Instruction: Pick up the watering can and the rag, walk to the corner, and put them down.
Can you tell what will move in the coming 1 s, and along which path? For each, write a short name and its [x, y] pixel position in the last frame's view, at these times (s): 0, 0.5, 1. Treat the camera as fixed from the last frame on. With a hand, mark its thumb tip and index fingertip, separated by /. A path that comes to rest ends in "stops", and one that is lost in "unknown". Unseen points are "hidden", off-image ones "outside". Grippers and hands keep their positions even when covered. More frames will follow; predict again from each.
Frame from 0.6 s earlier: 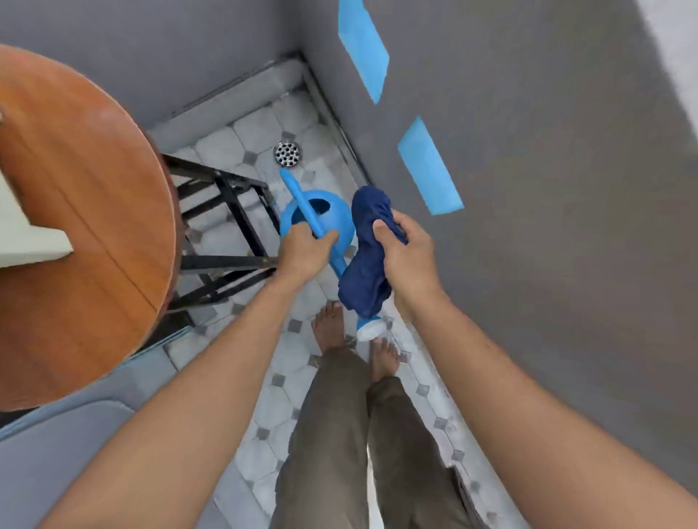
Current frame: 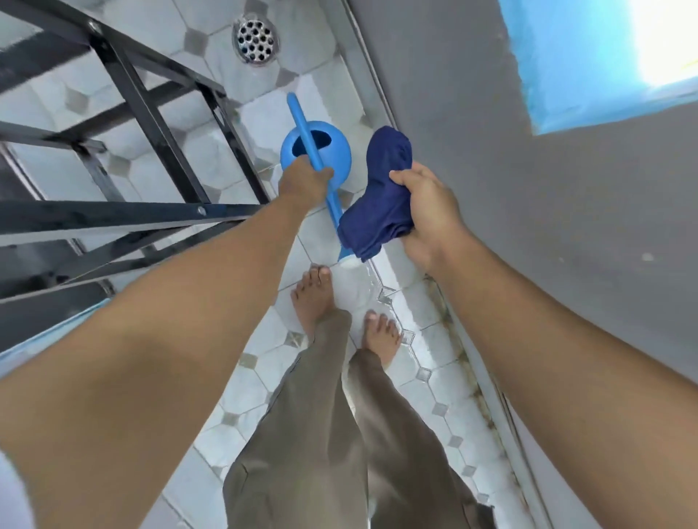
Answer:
dark blue rag: [380, 196] [363, 170] [320, 142]
left hand: [329, 169]/[317, 175] [333, 140]/[367, 187] [300, 137]/[288, 134]
right hand: [391, 180]/[387, 170] [370, 176]/[367, 139] [338, 168]/[355, 118]

